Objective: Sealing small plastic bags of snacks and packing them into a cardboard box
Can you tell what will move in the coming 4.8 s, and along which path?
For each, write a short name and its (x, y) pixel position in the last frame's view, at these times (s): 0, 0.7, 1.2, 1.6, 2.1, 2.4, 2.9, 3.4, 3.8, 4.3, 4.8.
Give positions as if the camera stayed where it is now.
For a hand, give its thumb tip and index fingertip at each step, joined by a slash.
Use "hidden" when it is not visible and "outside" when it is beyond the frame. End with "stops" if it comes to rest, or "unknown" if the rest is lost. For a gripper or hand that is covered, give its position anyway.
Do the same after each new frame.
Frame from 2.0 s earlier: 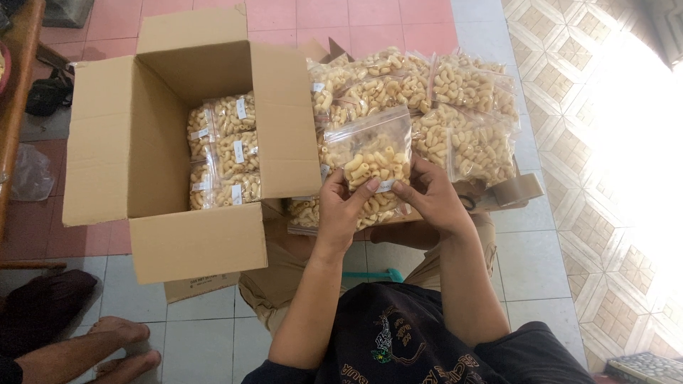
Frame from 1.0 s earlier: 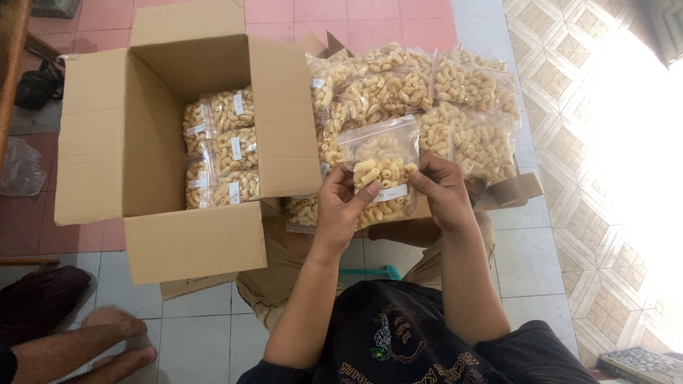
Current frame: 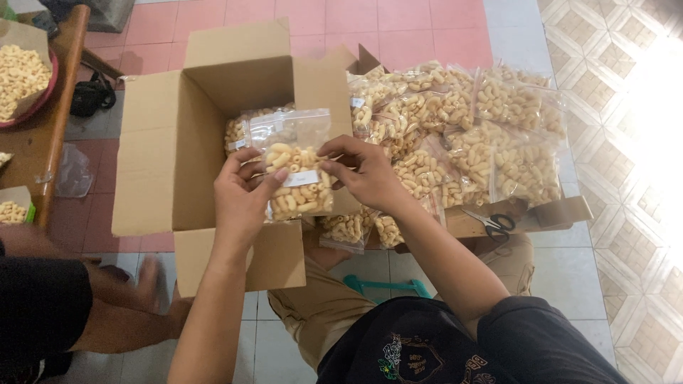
small zip bag of macaroni snacks with white label: (295, 171) (227, 119) (236, 133) (239, 130) (238, 131) (237, 130) (240, 136) (236, 134) (237, 136) (226, 126) (234, 135)
left hand: (284, 174)/(260, 153) (220, 117)/(190, 103) (246, 182)/(241, 143) (251, 166)/(233, 137) (245, 168)/(233, 142) (243, 172)/(234, 143) (256, 185)/(250, 153) (246, 173)/(235, 150) (252, 180)/(242, 154) (244, 155)/(235, 149) (340, 136)/(322, 102)
right hand: (324, 163)/(322, 150) (240, 116)/(242, 101) (272, 151)/(271, 145) (266, 144)/(258, 132) (263, 133)/(254, 114) (267, 132)/(257, 108) (255, 142)/(247, 131) (259, 142)/(248, 131) (260, 143)/(248, 131) (243, 142)/(227, 121) (323, 109)/(309, 85)

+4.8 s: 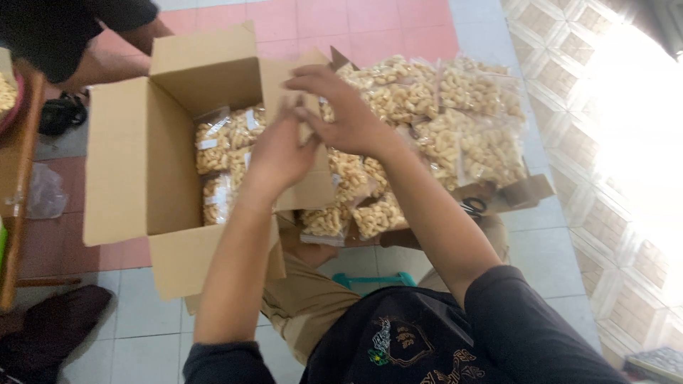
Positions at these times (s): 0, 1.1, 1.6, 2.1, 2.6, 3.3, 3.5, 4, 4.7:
small zip bag of macaroni snacks with white label: (492, 155) (501, 144) (502, 154) (472, 181) (453, 192) (452, 191) (450, 189) (450, 195) (444, 195)
left hand: (319, 136)/(300, 104) (459, 187)/(443, 163) (491, 171)/(453, 131) (463, 205)/(455, 169) (449, 181)/(451, 171) (441, 176)/(440, 176) (442, 178)/(440, 178) (441, 179)/(438, 178) (424, 178)/(420, 177)
right hand: (301, 111)/(284, 88) (490, 171)/(483, 144) (526, 151)/(530, 128) (490, 154)/(487, 156) (456, 169)/(458, 166) (445, 175)/(452, 175) (445, 179)/(453, 179) (454, 180)/(463, 175) (468, 167)/(466, 168)

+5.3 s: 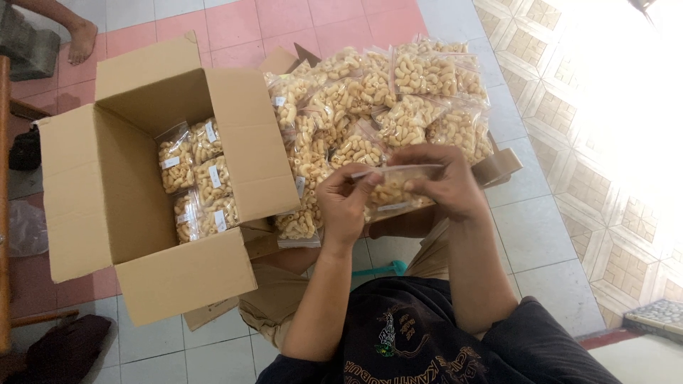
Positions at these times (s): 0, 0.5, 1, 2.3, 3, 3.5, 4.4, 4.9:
small zip bag of macaroni snacks with white label: (395, 189) (394, 187) (393, 185) (398, 180) (382, 191) (374, 192) (321, 194) (347, 198)
left hand: (381, 174)/(375, 174) (376, 172)/(382, 169) (375, 171)/(378, 168) (360, 172)/(363, 169) (372, 168)/(373, 169) (368, 169)/(373, 171) (305, 171)/(312, 175) (337, 182)/(340, 186)
right hand: (396, 187)/(394, 158) (388, 171)/(396, 168) (387, 168)/(395, 168) (431, 149)/(423, 159) (396, 157)/(397, 171) (373, 171)/(377, 169) (417, 132)/(415, 143) (345, 186)/(345, 172)

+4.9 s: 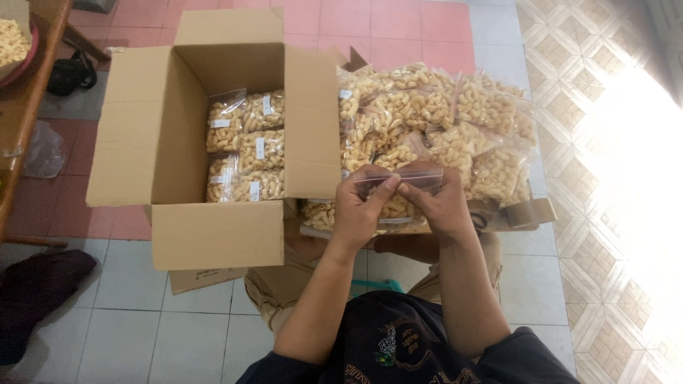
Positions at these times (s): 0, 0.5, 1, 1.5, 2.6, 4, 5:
small zip bag of macaroni snacks with white label: (397, 197) (387, 195) (370, 192) (375, 191) (396, 181) (411, 180) (413, 176)
left hand: (396, 179)/(396, 184) (384, 184)/(382, 184) (358, 170)/(360, 173) (353, 167)/(362, 169) (360, 170)/(361, 167) (410, 166)/(407, 159) (407, 159)/(406, 162)
right hand: (395, 186)/(397, 173) (394, 178)/(398, 181) (371, 173)/(376, 171) (381, 162)/(388, 165) (435, 150)/(435, 151) (444, 165)/(441, 142) (439, 149)/(443, 153)

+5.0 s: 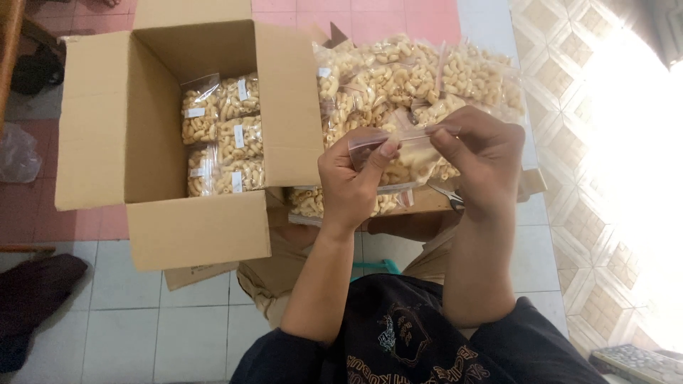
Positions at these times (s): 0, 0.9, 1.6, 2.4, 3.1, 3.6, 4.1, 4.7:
small zip bag of macaroni snacks with white label: (401, 160) (415, 153) (408, 141) (392, 109) (392, 122) (397, 125) (400, 138) (407, 145)
left hand: (394, 143)/(393, 145) (370, 129)/(385, 131) (406, 139)/(400, 134) (405, 159)/(387, 127) (398, 150)/(382, 127) (393, 147)/(376, 116) (387, 140)/(379, 121) (389, 140)/(382, 115)
right hand: (427, 130)/(432, 134) (462, 116)/(460, 122) (462, 113)/(463, 82) (411, 146)/(415, 133) (401, 156)/(399, 127) (410, 151)/(408, 118) (411, 140)/(408, 131) (435, 122)/(429, 118)

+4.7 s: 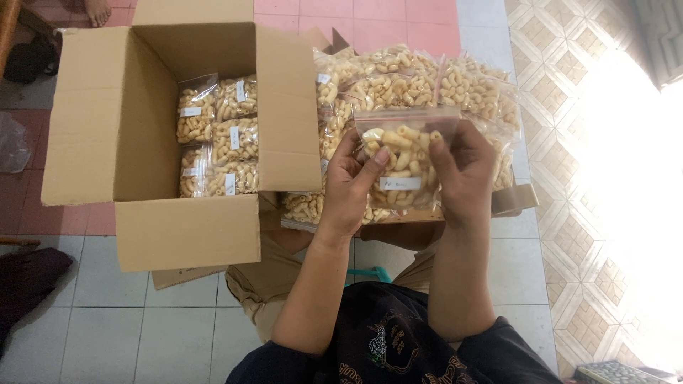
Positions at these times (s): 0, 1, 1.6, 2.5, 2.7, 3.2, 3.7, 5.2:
small zip bag of macaroni snacks with white label: (403, 160) (404, 172) (402, 175) (414, 155) (407, 144) (399, 128) (396, 131) (384, 140)
left hand: (386, 154)/(379, 127) (406, 156)/(400, 154) (384, 154)/(384, 154) (408, 168)/(396, 138) (397, 168)/(382, 135) (395, 175)/(371, 131) (399, 180)/(371, 128) (379, 156)/(375, 136)
right hand: (433, 139)/(426, 133) (407, 150)/(411, 156) (444, 142)/(432, 149) (435, 156)/(433, 128) (418, 158)/(428, 144) (400, 178)/(411, 154) (409, 175)/(418, 153) (430, 141)/(410, 159)

